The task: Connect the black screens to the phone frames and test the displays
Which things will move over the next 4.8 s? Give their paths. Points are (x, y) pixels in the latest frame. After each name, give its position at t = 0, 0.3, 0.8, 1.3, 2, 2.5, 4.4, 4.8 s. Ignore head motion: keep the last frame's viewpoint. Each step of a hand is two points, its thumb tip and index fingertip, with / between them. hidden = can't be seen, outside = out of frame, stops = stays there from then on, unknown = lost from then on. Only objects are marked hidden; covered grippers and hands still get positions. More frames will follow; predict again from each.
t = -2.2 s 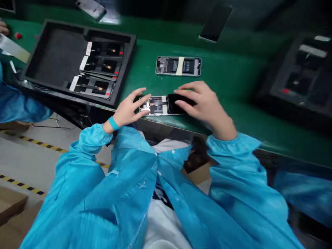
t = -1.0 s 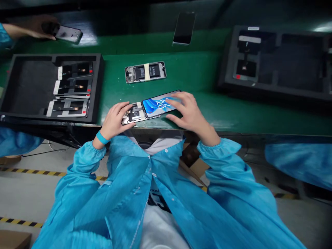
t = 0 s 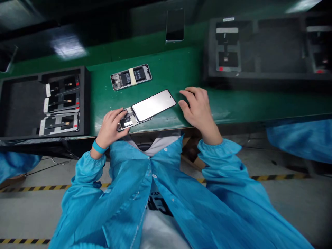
black phone screen panel: (154, 105) (154, 105) (154, 105) (154, 105) (146, 105) (111, 108) hidden hidden
left hand: (128, 127)/(127, 112) (129, 128)/(127, 113) (129, 127)/(127, 112) (126, 121)/(122, 118) (125, 118)/(121, 119) (92, 107)/(93, 101) unknown
right hand: (179, 101)/(178, 93) (178, 102)/(177, 93) (178, 103)/(177, 92) (177, 104)/(178, 92) (151, 112)/(146, 99) (119, 109)/(118, 105) unknown

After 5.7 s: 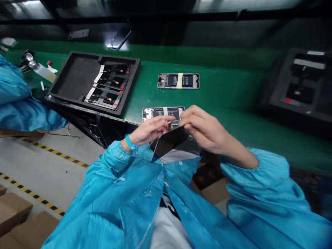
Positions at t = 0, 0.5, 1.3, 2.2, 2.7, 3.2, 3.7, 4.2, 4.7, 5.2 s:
black phone screen panel: (171, 142) (190, 112) (197, 116) (197, 116) (197, 116) (196, 116) (192, 116) (194, 116) stops
open phone frame with taped battery: (164, 113) (164, 113) (160, 117) (159, 118) (157, 117) (156, 118) (166, 117) (168, 117) stops
left hand: (168, 122)/(175, 123) (159, 107)/(156, 98) (150, 121)/(150, 112) (150, 121)/(154, 115) (150, 124)/(153, 108) (153, 126)/(154, 106) (156, 127)/(162, 107) stops
right hand: (183, 128)/(178, 130) (194, 103)/(196, 107) (161, 116)/(157, 114) (160, 116)/(156, 114) (157, 120)/(152, 115) (154, 122)/(151, 118) (188, 119)/(188, 101) (191, 129)/(195, 108) (219, 126)/(230, 108) (213, 129)/(230, 107)

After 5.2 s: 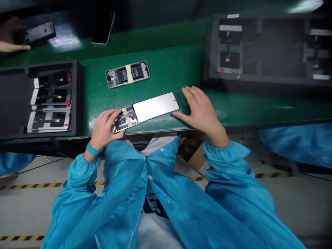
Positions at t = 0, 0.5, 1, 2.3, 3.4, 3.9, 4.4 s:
black phone screen panel: (156, 107) (156, 107) (156, 107) (141, 116) (53, 80) stops
open phone frame with taped battery: (130, 117) (130, 117) (129, 118) (124, 120) stops
left hand: (124, 129)/(121, 111) (123, 129)/(120, 112) (124, 129)/(121, 115) (114, 116)/(120, 104) (49, 75)/(44, 83) (55, 91)/(46, 96) (54, 95)/(55, 91)
right hand: (173, 114)/(181, 88) (173, 113)/(180, 90) (173, 113)/(179, 91) (136, 121)/(137, 115) (145, 109)/(144, 103) (180, 97)/(181, 88) (209, 97)/(216, 89)

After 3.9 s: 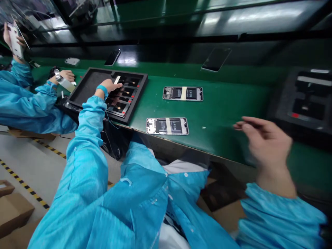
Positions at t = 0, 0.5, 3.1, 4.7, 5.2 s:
black phone screen panel: hidden hidden (243, 134) (201, 126) (196, 126)
left hand: (120, 88)/(113, 90) (120, 90)/(120, 88) (187, 120)/(201, 128) (183, 123)/(179, 121) (163, 118)/(163, 119)
right hand: (237, 126)/(238, 119) (276, 138)/(286, 134) (265, 121)/(259, 125) (206, 114)/(206, 119) (168, 123)/(168, 115)

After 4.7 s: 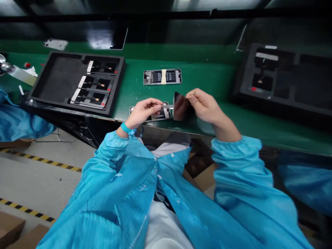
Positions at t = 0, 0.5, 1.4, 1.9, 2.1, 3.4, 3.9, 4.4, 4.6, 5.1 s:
open phone frame with taped battery: (151, 112) (151, 112) (144, 113) (146, 114) (146, 114) (144, 114) (144, 114) (145, 116) stops
left hand: (164, 107)/(161, 105) (146, 105)/(146, 106) (139, 122)/(138, 111) (138, 122)/(141, 113) (138, 124)/(142, 114) (136, 119)/(139, 111) (136, 120)/(141, 114) (136, 121)/(142, 113) (137, 120)/(142, 112) (137, 120)/(139, 111)
right hand: (185, 95)/(185, 100) (152, 109)/(150, 101) (150, 113)/(144, 113) (149, 114)/(143, 115) (149, 114)/(143, 115) (146, 114)/(142, 114) (146, 115)/(143, 115) (145, 115)/(143, 114) (145, 115)/(142, 114) (154, 112)/(151, 106)

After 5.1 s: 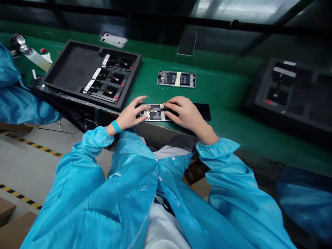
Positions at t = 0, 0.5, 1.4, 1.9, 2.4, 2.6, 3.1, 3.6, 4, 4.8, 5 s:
left hand: (146, 118)/(149, 109) (153, 121)/(155, 110) (155, 122)/(159, 102) (152, 121)/(160, 105) (151, 123)/(153, 104) (146, 122)/(149, 110) (144, 124)/(147, 113) (149, 122)/(157, 104) (150, 123)/(157, 106) (153, 122)/(158, 107) (153, 122)/(159, 107)
right hand: (165, 112)/(162, 106) (186, 113)/(188, 97) (180, 125)/(182, 107) (183, 124)/(191, 104) (183, 122)/(192, 103) (183, 123)/(192, 103) (183, 122)/(191, 104) (183, 122)/(192, 103) (183, 122)/(192, 103) (183, 122)/(193, 102) (183, 122)/(195, 101)

